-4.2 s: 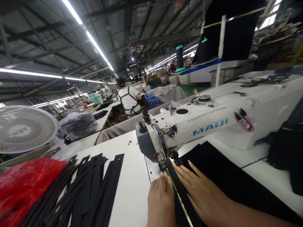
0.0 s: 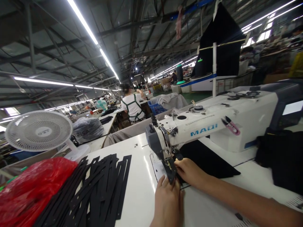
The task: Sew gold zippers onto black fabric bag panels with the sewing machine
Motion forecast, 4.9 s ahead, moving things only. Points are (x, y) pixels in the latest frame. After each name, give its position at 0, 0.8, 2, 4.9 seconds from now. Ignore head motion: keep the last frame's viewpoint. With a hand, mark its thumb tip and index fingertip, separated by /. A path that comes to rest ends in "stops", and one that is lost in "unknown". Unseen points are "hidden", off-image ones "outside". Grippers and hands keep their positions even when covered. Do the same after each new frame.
black fabric panel with gold zipper: (196, 158) (199, 160) (191, 152) hidden
left hand: (179, 191)/(183, 180) (166, 181)/(172, 174) (167, 174)/(172, 175) unknown
right hand: (175, 167)/(175, 173) (186, 194)/(174, 186) (176, 172)/(167, 172) unknown

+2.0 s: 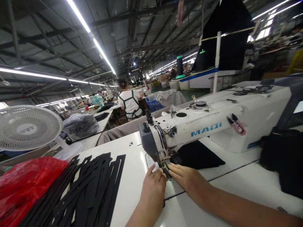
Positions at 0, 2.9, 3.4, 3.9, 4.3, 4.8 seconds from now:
black fabric panel with gold zipper: (189, 153) hidden hidden (212, 204) (223, 223) (213, 210)

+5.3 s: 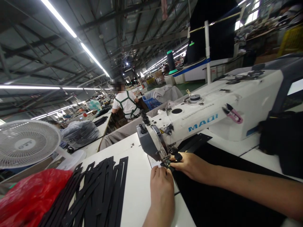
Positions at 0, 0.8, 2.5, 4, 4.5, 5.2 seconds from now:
black fabric panel with gold zipper: (213, 195) (221, 198) (208, 213) (228, 192) (224, 201) (227, 201)
left hand: (168, 172)/(171, 173) (169, 168)/(170, 169) (207, 215)/(208, 207) (178, 191)/(183, 176) (174, 189)/(175, 176) (173, 189)/(180, 176)
right hand: (175, 167)/(172, 170) (175, 164)/(176, 167) (213, 197)/(233, 218) (193, 132)/(192, 134) (182, 161)/(178, 157) (181, 174)/(172, 171)

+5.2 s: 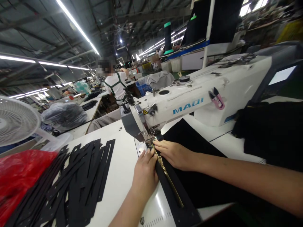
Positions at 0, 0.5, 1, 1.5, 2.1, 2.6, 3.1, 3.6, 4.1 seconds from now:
black fabric panel with gold zipper: (194, 173) (187, 157) (189, 157) (182, 148) (180, 140) (182, 140) (181, 142) (174, 141) (176, 141)
left hand: (152, 166)/(159, 156) (154, 175)/(160, 162) (153, 175)/(160, 166) (151, 161)/(157, 155) (154, 168)/(160, 157) (154, 170)/(157, 155) (151, 170)/(156, 156) (145, 166)/(149, 162) (149, 169)/(159, 167)
right hand: (160, 154)/(152, 152) (172, 171)/(165, 171) (175, 199)/(161, 188) (167, 176)/(155, 170) (155, 149)/(155, 150) unknown

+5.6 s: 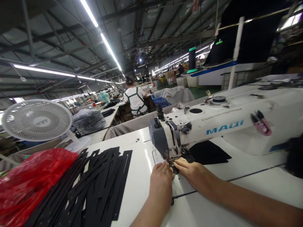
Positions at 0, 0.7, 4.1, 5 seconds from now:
black fabric panel with gold zipper: (199, 151) (199, 150) (224, 194) (215, 197)
left hand: (172, 172)/(176, 171) (170, 171)/(175, 170) (181, 191)/(182, 177) (167, 169)/(175, 169)

